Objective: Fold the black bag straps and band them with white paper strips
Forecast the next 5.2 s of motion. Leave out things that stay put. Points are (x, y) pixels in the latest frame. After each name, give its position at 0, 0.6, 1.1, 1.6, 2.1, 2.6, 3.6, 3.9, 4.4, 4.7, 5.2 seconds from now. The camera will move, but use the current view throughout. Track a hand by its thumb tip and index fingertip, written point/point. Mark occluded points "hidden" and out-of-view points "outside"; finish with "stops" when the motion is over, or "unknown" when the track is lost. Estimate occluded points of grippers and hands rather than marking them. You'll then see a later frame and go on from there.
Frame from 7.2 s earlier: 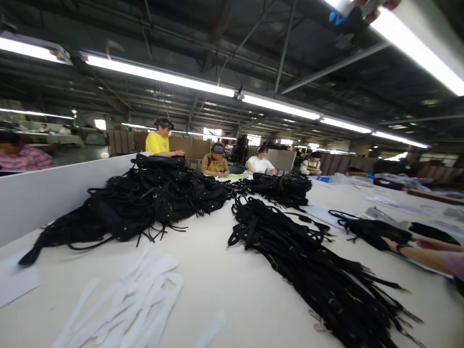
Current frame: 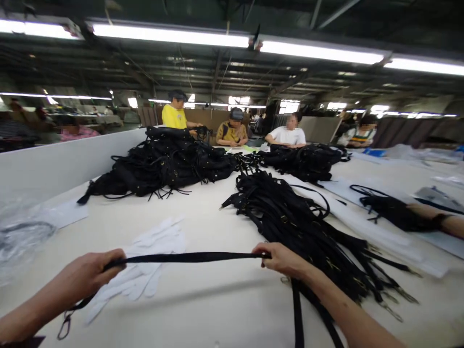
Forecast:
black bag strap with metal clasps: (218, 256) (214, 273) (206, 275) (201, 288) (201, 287) (220, 280) (226, 281) (228, 280) (214, 287) (217, 335) (211, 319)
left hand: (128, 264)/(124, 269) (97, 323)/(115, 288) (103, 331)/(106, 320) (87, 331)/(90, 324) unknown
right hand: (267, 263)/(253, 258) (262, 267)/(255, 262) (249, 263)/(246, 262) (248, 263)/(245, 262) (246, 266)/(244, 264) (246, 269)/(244, 268) (298, 269)/(281, 263) (301, 294)/(282, 286) (295, 260)/(288, 268) (243, 253)/(228, 254) (233, 297)/(219, 296)

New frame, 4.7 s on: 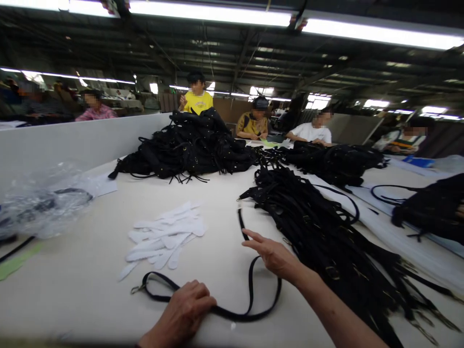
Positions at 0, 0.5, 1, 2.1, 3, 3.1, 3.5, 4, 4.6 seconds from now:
black bag strap with metal clasps: (236, 316) (230, 300) (245, 276) (250, 285) (254, 288) (253, 287) (246, 285) (248, 292) (230, 294)
left hand: (205, 303)/(215, 304) (208, 301)/(215, 301) (235, 259)/(237, 266) (231, 280)/(233, 283) (228, 281)/(235, 279) (226, 279)/(236, 273) (226, 280)/(234, 277) (222, 275)/(227, 275) (221, 273)/(225, 275)
right hand: (265, 246)/(249, 244) (252, 286)/(238, 282) (266, 308)/(257, 297) (289, 298)/(287, 292) (303, 295)/(295, 295) (305, 297)/(296, 296) (266, 300)/(264, 267) (270, 279)/(254, 272) (242, 301)/(247, 301)

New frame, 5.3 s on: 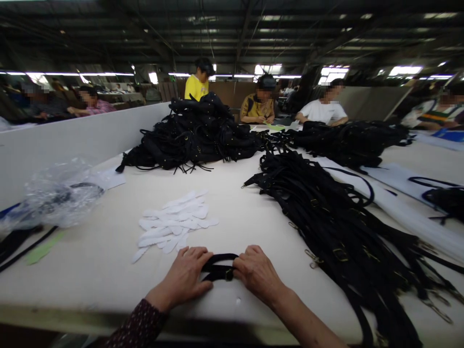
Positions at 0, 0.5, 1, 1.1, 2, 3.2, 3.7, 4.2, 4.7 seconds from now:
black bag strap with metal clasps: (221, 268) (213, 263) (212, 264) (211, 253) (217, 252) (206, 259) (200, 252) (211, 255) (217, 257)
white paper strip: hidden hidden hidden hidden hidden (265, 244) (246, 234) (229, 263) (210, 262)
left hand: (211, 283)/(216, 256) (210, 265)/(215, 252) (211, 261)/(211, 259) (210, 260)/(210, 257) (211, 262)/(210, 256) (204, 263)/(206, 258) (203, 246)/(203, 244) (215, 251)/(213, 238) (204, 264)/(211, 257)
right hand: (234, 270)/(238, 271) (220, 265)/(212, 255) (217, 260)/(210, 255) (216, 257)/(210, 253) (194, 233)/(188, 231) (271, 232)/(270, 234) (256, 236)/(252, 235) (218, 248)/(213, 250) (224, 276)/(219, 272)

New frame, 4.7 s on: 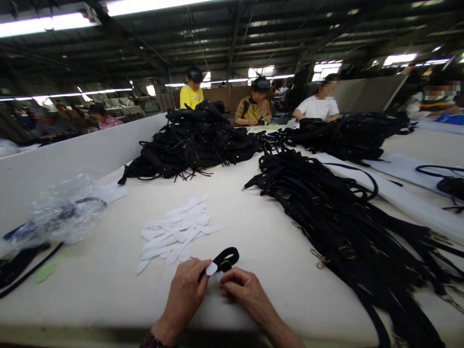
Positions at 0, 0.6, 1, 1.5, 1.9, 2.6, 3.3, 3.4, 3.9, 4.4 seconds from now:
black bag strap with metal clasps: (220, 264) (221, 270) (216, 266) (216, 265) (217, 266) (210, 270) (211, 270) (210, 270) (211, 269) (209, 265)
white paper strip: (212, 270) (219, 288) (214, 276) (212, 266) (213, 268) (213, 267) (211, 264) (210, 264) (211, 270) (212, 269)
left hand: (207, 271)/(213, 264) (208, 276)/(216, 264) (207, 273)/(212, 256) (208, 273)/(210, 258) (208, 274)/(211, 256) (207, 274)/(211, 256) (208, 276)/(208, 253) (208, 276)/(206, 250) (206, 276)/(208, 251) (208, 274)/(214, 263)
right hand: (227, 283)/(222, 279) (231, 295)/(211, 286) (218, 280)/(208, 276) (214, 267)/(208, 258) (216, 269)/(211, 252) (214, 264)/(208, 246) (214, 255)/(208, 257) (211, 252)/(208, 264) (213, 267)/(207, 269) (219, 263)/(215, 269)

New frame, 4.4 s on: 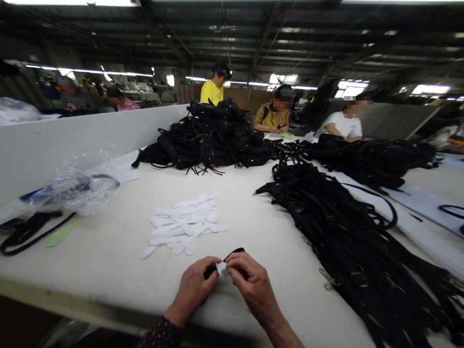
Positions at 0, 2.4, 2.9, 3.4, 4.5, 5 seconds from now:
black bag strap with metal clasps: (219, 264) hidden hidden hidden (113, 234) (113, 234)
white paper strip: (222, 269) hidden hidden hidden (117, 227) (117, 227)
black bag strap with metal clasps: hidden hidden (347, 249) (345, 234) (235, 265) (229, 261)
right hand: (232, 265)/(227, 270) (299, 260)/(292, 246) (349, 241)/(340, 238) (365, 236)/(343, 225) (292, 256)/(282, 254) (271, 255)/(267, 252)

